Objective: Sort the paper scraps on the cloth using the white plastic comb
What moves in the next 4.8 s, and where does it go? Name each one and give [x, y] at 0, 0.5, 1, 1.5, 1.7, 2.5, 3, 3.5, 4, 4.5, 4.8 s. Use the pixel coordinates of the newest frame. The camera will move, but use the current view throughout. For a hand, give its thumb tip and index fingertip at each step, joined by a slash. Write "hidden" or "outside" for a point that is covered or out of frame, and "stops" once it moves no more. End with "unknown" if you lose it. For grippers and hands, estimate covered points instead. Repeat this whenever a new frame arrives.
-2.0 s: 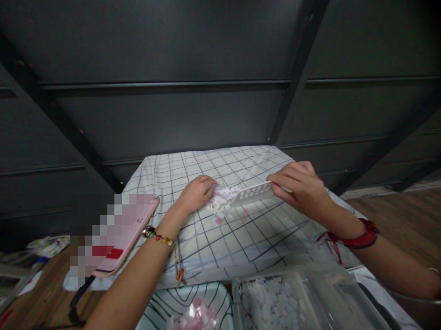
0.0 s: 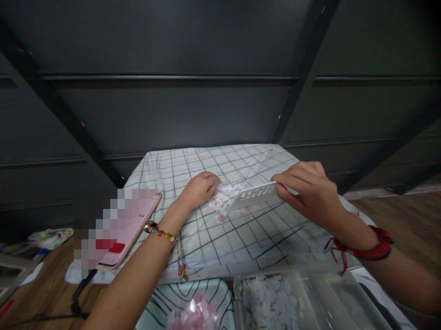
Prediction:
white plastic comb: [254, 195] [246, 198] [258, 188] [262, 183] [265, 182] [272, 190] [269, 192] [268, 184] [273, 185] [271, 186] [270, 190]
right hand: [276, 183]/[272, 185] [264, 186]/[261, 190] [277, 178]/[275, 179] [279, 174]/[276, 176] [283, 173]/[280, 174] [294, 181]/[292, 181] [287, 181]/[284, 180] [289, 174]/[285, 175] [295, 177]/[292, 176] [292, 177]/[289, 177] [292, 181]/[288, 181]

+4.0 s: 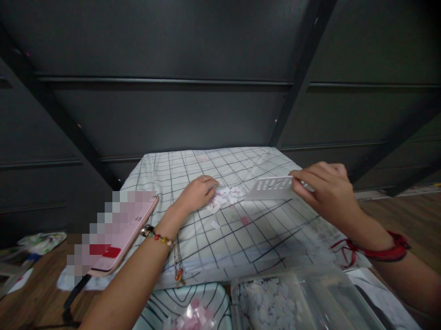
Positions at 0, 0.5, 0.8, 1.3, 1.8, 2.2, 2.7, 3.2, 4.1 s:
white plastic comb: [270, 188] [268, 189] [267, 193] [260, 200] [250, 202] [259, 200] [245, 222] [240, 203] [235, 225]
pile of white and pink paper scraps: [224, 197] [224, 197] [224, 196] [224, 198] [222, 199] [218, 199] [218, 199] [215, 199] [214, 201]
left hand: [214, 189]/[220, 188] [213, 189]/[219, 187] [214, 189]/[220, 187] [214, 189]/[221, 188] [213, 190]/[218, 188] [212, 232]/[208, 199] [202, 236]/[198, 205] [196, 236]/[196, 211] [188, 248]/[189, 221]
right hand: [291, 180]/[288, 179] [288, 180]/[285, 180] [288, 184]/[285, 184] [281, 189]/[277, 190] [268, 190]/[264, 191] [283, 190]/[279, 191] [281, 214]/[269, 215] [276, 191]/[259, 192] [271, 239]/[254, 230]

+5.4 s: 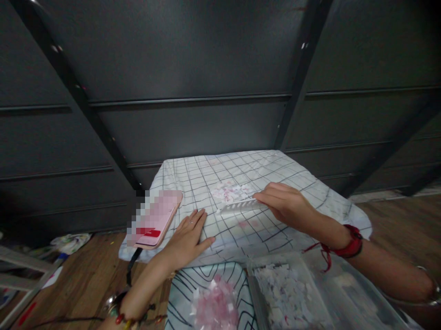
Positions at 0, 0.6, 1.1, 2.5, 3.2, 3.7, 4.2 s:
white plastic comb: [240, 206] [271, 201] [239, 214] [256, 175] [269, 179] [270, 173] [267, 177]
left hand: [215, 238]/[206, 214] [214, 239]/[207, 215] [209, 243]/[200, 217] [220, 212]/[207, 195] stops
right hand: [267, 197]/[256, 201] [297, 203]/[289, 202] [263, 221]/[256, 227] [272, 168]/[266, 169] [286, 169]/[279, 172] [288, 167]/[282, 167] [286, 170]/[279, 171]

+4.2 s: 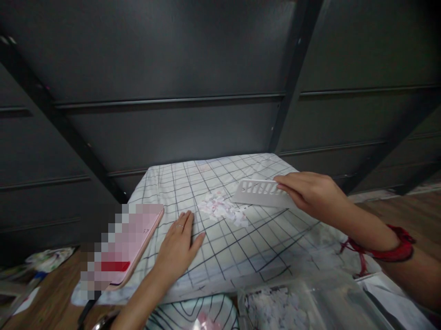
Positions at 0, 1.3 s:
white plastic comb: [259, 192] [267, 221]
right hand: [281, 185]/[273, 185] [311, 218]/[291, 218]

